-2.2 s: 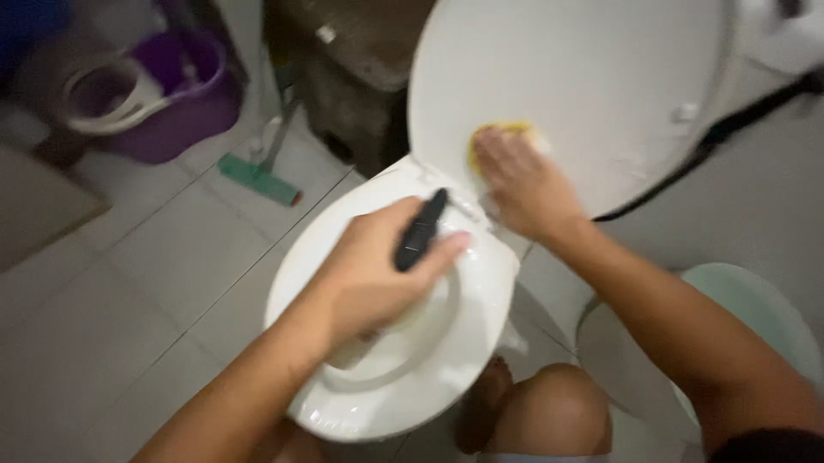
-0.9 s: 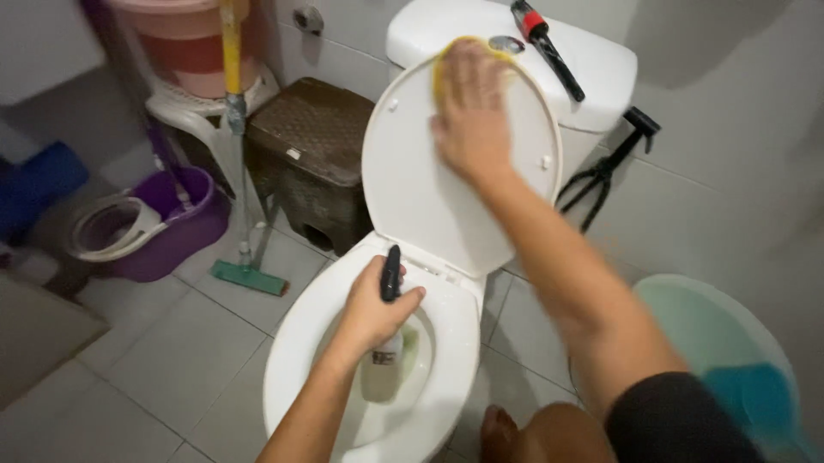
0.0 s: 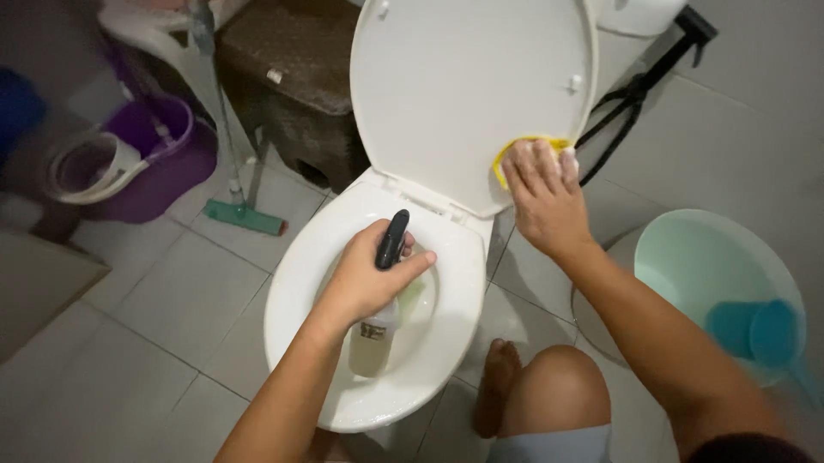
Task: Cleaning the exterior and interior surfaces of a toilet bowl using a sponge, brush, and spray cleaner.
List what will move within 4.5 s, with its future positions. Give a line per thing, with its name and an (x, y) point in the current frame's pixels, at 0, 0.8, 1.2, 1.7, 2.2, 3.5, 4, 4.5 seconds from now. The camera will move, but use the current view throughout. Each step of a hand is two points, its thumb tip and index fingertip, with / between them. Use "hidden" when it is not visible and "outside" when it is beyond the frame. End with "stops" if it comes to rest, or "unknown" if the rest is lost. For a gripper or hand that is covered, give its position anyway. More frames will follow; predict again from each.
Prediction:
yellow sponge: (530, 162) (451, 196) (387, 194) (360, 171) (375, 199) (253, 317) (272, 374) (245, 360)
spray bottle with black nozzle: (381, 286) (360, 256) (355, 277) (364, 266) (353, 261) (276, 317) (253, 398) (254, 380)
left hand: (429, 257)/(405, 252) (398, 232)/(365, 246) (390, 239)/(360, 262) (392, 227)/(366, 245) (387, 222)/(360, 251) (304, 268)/(283, 312) (281, 342)/(269, 370) (277, 331)/(266, 370)
right hand: (507, 202)/(499, 183) (466, 227)/(464, 225) (384, 234)/(368, 199) (368, 207)/(360, 182) (370, 219)/(348, 194) (269, 299)/(275, 298) (257, 317)/(259, 313) (247, 340)/(237, 338)

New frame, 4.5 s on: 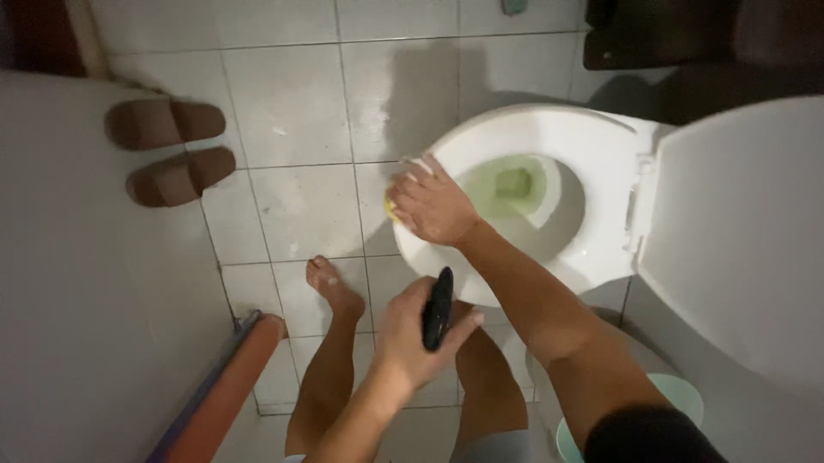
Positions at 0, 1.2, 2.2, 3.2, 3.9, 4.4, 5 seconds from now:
yellow sponge: (400, 198) (422, 157) (449, 265) (564, 282) (492, 306) (568, 284) (528, 298)
spray bottle with black nozzle: (435, 316) (414, 358) (469, 380) (505, 380) (479, 430) (508, 414) (514, 415)
left hand: (480, 320)/(443, 312) (460, 356)/(427, 340) (507, 385)/(477, 363) (536, 404)/(502, 379) (516, 446)/(491, 404) (542, 425)/(518, 405) (547, 429)/(527, 410)
right hand: (415, 190)/(409, 173) (438, 174)/(442, 152) (453, 283)/(457, 275) (551, 286)/(575, 264) (535, 297)/(557, 275) (541, 303)/(560, 269) (519, 311)/(530, 279)

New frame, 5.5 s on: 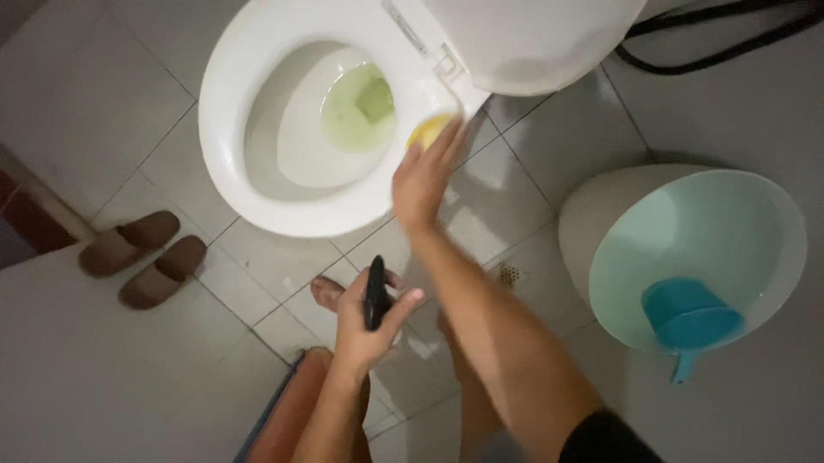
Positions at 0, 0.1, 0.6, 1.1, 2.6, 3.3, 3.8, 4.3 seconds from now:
yellow sponge: (433, 132) (390, 194) (350, 203) (346, 193) (237, 147) (377, 141) (288, 96) (305, 200)
spray bottle with black nozzle: (376, 301) (356, 304) (289, 313) (271, 312) (250, 322) (269, 337) (272, 347) (231, 355)
left hand: (418, 297)/(396, 290) (400, 294)/(381, 288) (324, 298)/(310, 296) (305, 297)/(286, 296) (279, 304)/(256, 306) (302, 316)/(281, 319) (299, 328)/(277, 329) (263, 334)/(240, 336)
right hand: (413, 144)/(457, 123) (385, 192)/(429, 170) (352, 219)/(344, 183) (326, 229)/(326, 183) (230, 152)/(235, 135) (374, 170)/(368, 157) (283, 122)/(330, 106) (330, 221)/(296, 170)

